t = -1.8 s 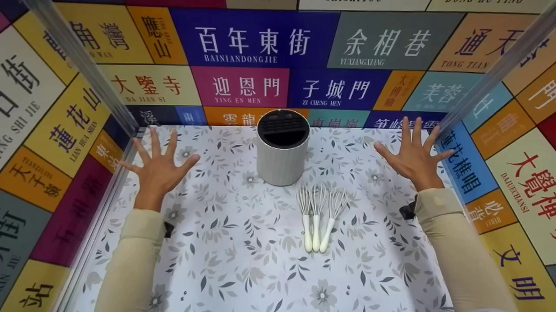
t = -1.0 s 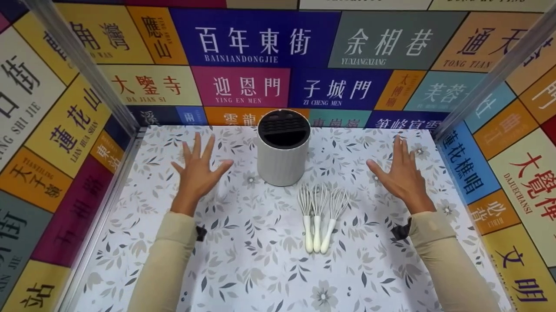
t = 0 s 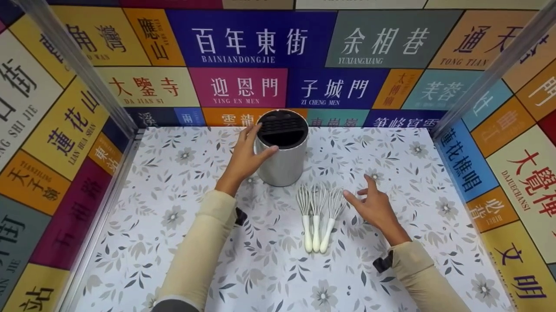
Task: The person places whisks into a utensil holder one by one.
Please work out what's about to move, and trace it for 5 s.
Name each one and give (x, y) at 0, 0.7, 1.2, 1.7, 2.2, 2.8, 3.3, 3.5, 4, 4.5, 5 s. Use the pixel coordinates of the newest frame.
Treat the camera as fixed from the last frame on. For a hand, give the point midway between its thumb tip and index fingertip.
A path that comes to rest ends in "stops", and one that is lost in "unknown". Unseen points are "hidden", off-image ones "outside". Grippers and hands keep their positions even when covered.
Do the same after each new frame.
white whisk: (332, 220) (332, 220) (332, 221) (334, 209) (330, 185) (322, 156) (313, 126) (309, 118) (296, 103) (283, 108) (277, 117)
right hand: (361, 179) (343, 211) (335, 220) (338, 209) (331, 186) (324, 159) (314, 131) (309, 124) (297, 107) (285, 113) (279, 119)

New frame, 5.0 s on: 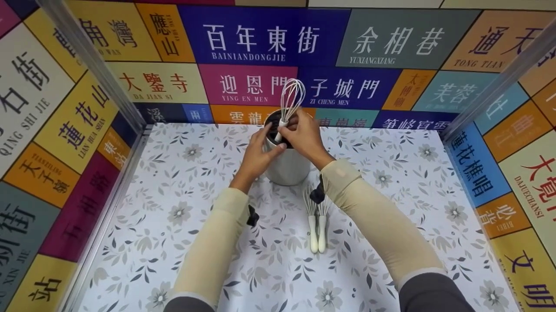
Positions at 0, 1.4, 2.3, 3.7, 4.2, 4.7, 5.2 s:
white whisk: (286, 115) (280, 130) stops
right hand: (288, 118) (288, 123) (312, 115) (334, 200) (327, 213) (328, 215) (330, 207)

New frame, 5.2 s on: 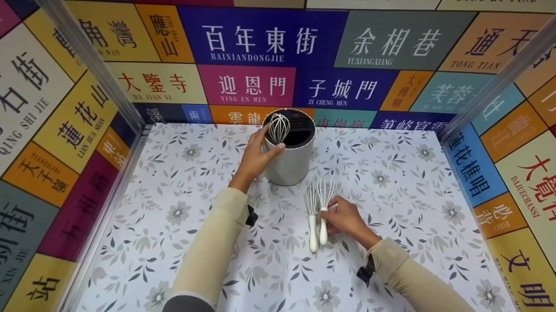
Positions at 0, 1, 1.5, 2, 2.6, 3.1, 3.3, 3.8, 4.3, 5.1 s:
white whisk: (324, 210) (323, 187) (326, 167) (324, 138) (318, 107) (302, 110) (298, 116) (296, 120) (297, 121) (292, 125)
right hand: (328, 206) (326, 185) (329, 165) (327, 140) (318, 110) (305, 113) (301, 117) (299, 118) (302, 110) (294, 117)

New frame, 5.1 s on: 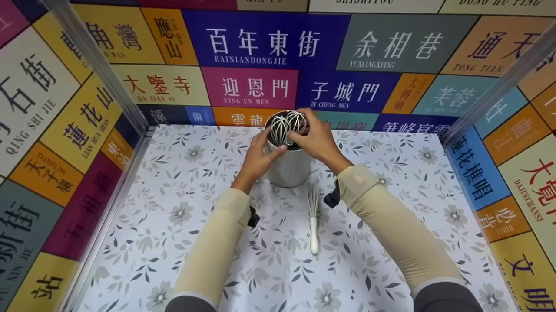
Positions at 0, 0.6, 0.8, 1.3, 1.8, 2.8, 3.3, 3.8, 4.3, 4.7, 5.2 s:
white whisk: (314, 220) (314, 220) (314, 220) (314, 220) (314, 220) (320, 205) (331, 168) (330, 124) (319, 106) (312, 113) (308, 126)
right hand: (296, 119) (321, 120) (333, 140) (327, 193) (318, 209) (326, 194) (336, 160) (335, 119) (325, 102) (316, 110) (312, 119)

